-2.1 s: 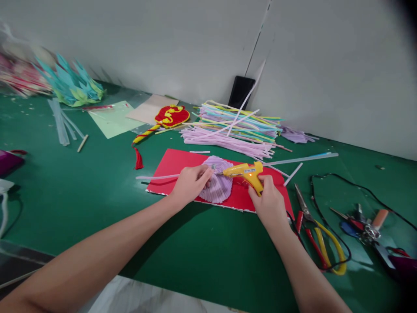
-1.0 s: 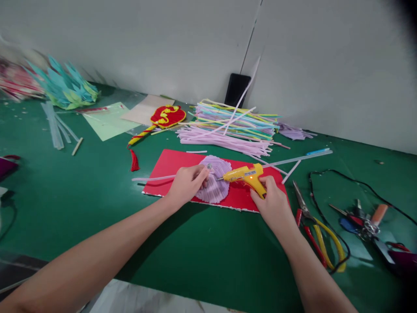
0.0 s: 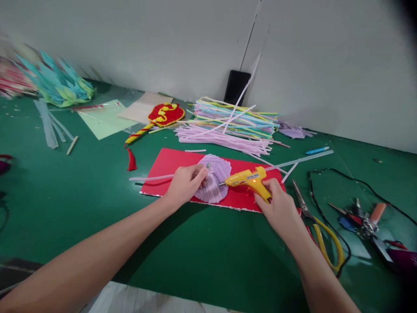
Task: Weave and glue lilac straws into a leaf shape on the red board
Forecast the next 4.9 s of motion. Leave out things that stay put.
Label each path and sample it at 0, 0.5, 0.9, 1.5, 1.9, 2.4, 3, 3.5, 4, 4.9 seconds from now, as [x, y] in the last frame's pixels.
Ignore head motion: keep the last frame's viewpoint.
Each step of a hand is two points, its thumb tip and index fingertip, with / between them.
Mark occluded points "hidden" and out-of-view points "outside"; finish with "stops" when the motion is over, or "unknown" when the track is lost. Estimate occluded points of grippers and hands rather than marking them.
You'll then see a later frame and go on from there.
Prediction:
yellow hot glue gun: [252, 179] [256, 185] [261, 189] [289, 180] stops
left hand: [208, 167]/[206, 182] [208, 168]/[206, 182] [208, 168]/[206, 181] [223, 190]/[208, 187] [216, 193]/[208, 186] [206, 183]/[208, 170] [206, 183]/[209, 173] [207, 184]/[211, 172] stops
right hand: [257, 193]/[261, 189] [261, 199]/[265, 195] [266, 206]/[269, 203] [280, 178]/[295, 175] [222, 192]/[224, 181] [220, 196]/[220, 188] [229, 194]/[226, 194] [227, 196]/[223, 188] [229, 196]/[221, 190] [228, 194]/[221, 192]

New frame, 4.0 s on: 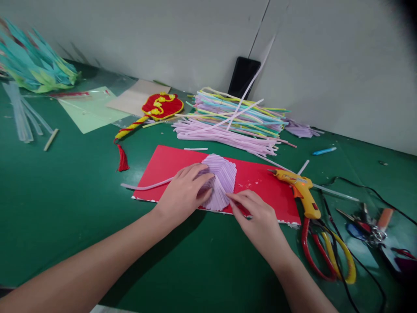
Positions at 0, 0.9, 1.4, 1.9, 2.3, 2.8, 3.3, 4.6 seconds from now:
left hand: [208, 188]/[214, 177] [209, 188]/[214, 177] [210, 189]/[215, 174] [216, 207]/[222, 197] [215, 209]/[220, 200] [215, 210]/[220, 200] [216, 210]/[220, 200] [219, 209]/[220, 184]

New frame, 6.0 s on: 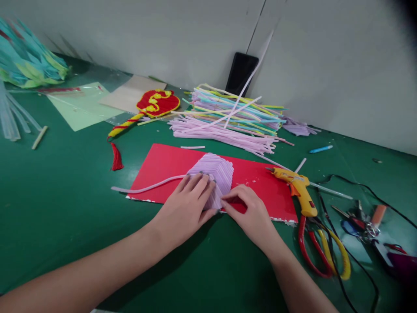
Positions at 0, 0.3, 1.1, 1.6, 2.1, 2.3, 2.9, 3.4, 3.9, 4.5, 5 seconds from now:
woven lilac leaf shape: [212, 180] [211, 180] [211, 179] [211, 179] [211, 180] [211, 180] [210, 184] [205, 189] [213, 202] [210, 162] [197, 168]
left hand: [216, 206]/[216, 184] [216, 208]/[216, 183] [219, 223]/[222, 192] unknown
right hand: [224, 201]/[224, 201] [227, 197]/[227, 200] [227, 198]/[226, 200] [225, 201]/[225, 201] [225, 200]/[226, 200] [223, 201]/[224, 202] [239, 186]/[234, 187] [195, 169]/[187, 165] [198, 187]/[204, 179] [242, 163]/[241, 166] [297, 197]/[302, 192]

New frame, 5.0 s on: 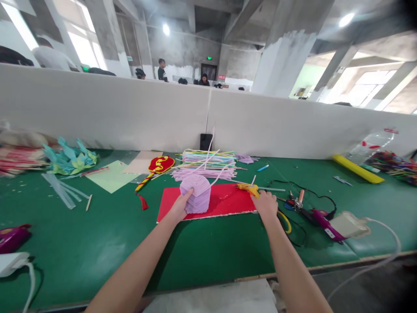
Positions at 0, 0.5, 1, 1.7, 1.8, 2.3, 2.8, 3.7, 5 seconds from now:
woven lilac leaf shape: [196, 194] [196, 195] [198, 195] [198, 195] [198, 196] [204, 203] [200, 206] stops
single lilac pipe cleaner: hidden hidden hidden hidden hidden hidden hidden [209, 153] [230, 186]
yellow-handled scissors: [283, 220] [283, 220] [274, 215] [272, 213] [268, 204] [273, 215] stops
left hand: [194, 189]/[195, 188] [194, 189]/[196, 188] [197, 192]/[197, 190] [194, 189]/[196, 189] [193, 189]/[196, 189] [200, 196]/[193, 183] [207, 208]/[207, 196] [207, 208]/[206, 194] [187, 188]/[182, 175]
right hand: [253, 196]/[256, 193] [262, 187]/[265, 188] [276, 225]/[275, 216] [267, 212]/[271, 211] [260, 203]/[262, 200] [221, 194]/[221, 189] [208, 176]/[205, 174] [214, 154]/[214, 154] [230, 188]/[227, 184]

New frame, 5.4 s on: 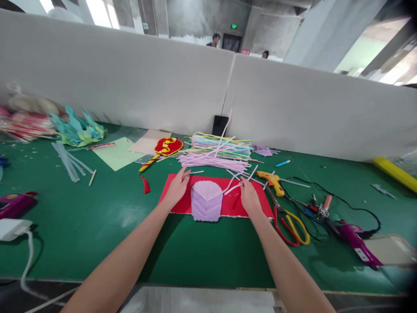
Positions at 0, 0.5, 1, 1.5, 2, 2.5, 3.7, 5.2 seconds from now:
woven lilac leaf shape: [207, 201] [207, 201] [207, 201] [209, 196] [213, 192] [212, 189] [212, 189] [212, 194]
single lilac pipe cleaner: [242, 181] [224, 194] [244, 197] [237, 205] [242, 198] [227, 196] [215, 204] [217, 198]
left hand: [188, 176]/[188, 165] [188, 176]/[192, 171] [188, 179]/[190, 176] [190, 180]/[194, 181] [207, 194]/[209, 186] [217, 208]/[223, 206] [211, 195]/[211, 202] [213, 212]/[212, 191]
right hand: [242, 185]/[239, 178] [225, 189]/[219, 185] [231, 186]/[232, 187] [225, 193]/[224, 190] [236, 185]/[238, 177] [224, 191]/[221, 186] [221, 201]/[218, 202] [224, 193]/[219, 196]

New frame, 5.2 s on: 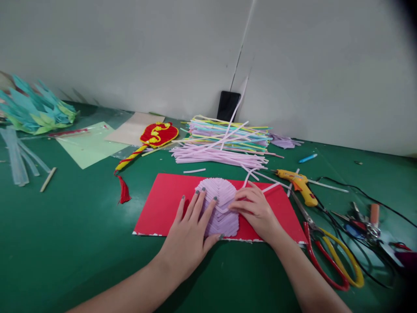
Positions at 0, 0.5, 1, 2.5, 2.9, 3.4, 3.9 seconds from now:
single lilac pipe cleaner: [225, 211] [222, 208] [223, 213] [268, 206] [276, 215] [269, 211] [265, 205]
left hand: [218, 232]/[217, 201] [217, 231]/[215, 200] [213, 216]/[219, 206] [215, 221]/[220, 225] [216, 222]/[218, 225] [218, 234]/[221, 237] [226, 248]/[229, 249]
right hand: [235, 205]/[228, 209] [230, 204]/[226, 206] [235, 207]/[226, 212] [230, 220]/[220, 222] [224, 225]/[222, 225] [226, 230]/[224, 236] [227, 246]/[231, 246]

